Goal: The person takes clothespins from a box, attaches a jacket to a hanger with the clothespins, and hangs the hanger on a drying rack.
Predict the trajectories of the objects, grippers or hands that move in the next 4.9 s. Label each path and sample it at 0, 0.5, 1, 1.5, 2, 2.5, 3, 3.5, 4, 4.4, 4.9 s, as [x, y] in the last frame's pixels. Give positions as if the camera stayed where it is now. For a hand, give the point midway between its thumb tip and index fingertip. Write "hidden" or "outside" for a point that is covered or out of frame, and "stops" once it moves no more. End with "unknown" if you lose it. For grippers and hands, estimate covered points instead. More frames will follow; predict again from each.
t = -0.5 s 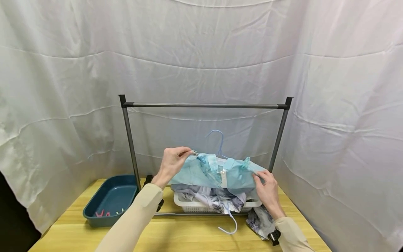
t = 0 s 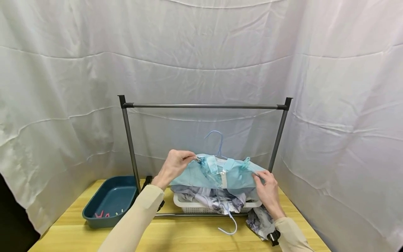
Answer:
light blue jacket: [217, 175] [216, 176] [217, 176] [212, 170] [217, 159] [230, 149] [242, 152] [245, 155] [246, 151] stops
blue hanger: [220, 149] [219, 151] [219, 149] [224, 144] [243, 132] [264, 117] [277, 120] stops
lilac and white jacket: [211, 197] [211, 197] [211, 197] [211, 197] [211, 197] [211, 197] [211, 197] [211, 197] [218, 192] [217, 193] [215, 188]
pale lavender hanger: [232, 217] [232, 217] [232, 217] [232, 217] [232, 217] [232, 217] [232, 217] [232, 217] [231, 220] [233, 218] [221, 173]
grey clothespin: [197, 159] [197, 161] [198, 158] [201, 148] [218, 132] [241, 116] [257, 118] stops
left hand: [197, 158] [197, 160] [200, 160] [194, 158] [188, 183] [191, 195] [190, 194] [190, 194] [189, 195] [189, 192] [182, 174]
right hand: [254, 174] [254, 174] [254, 173] [258, 171] [270, 164] [285, 158] [294, 159] [296, 161] [282, 162] [251, 179] [253, 176]

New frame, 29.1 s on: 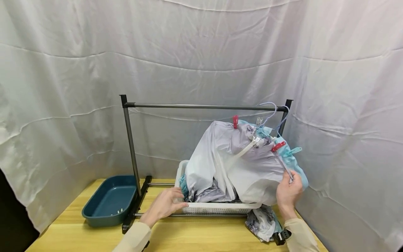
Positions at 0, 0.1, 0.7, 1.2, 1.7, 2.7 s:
pale lavender hanger: [265, 120] [266, 120] [277, 123] [274, 123] stops
red clothespin: [278, 146] [279, 146] [289, 146] stops
red clothespin: [236, 122] [236, 121] [251, 123] [248, 125] stops
right hand: [288, 171] [289, 170] [297, 170] [293, 168] [257, 171] [193, 182]

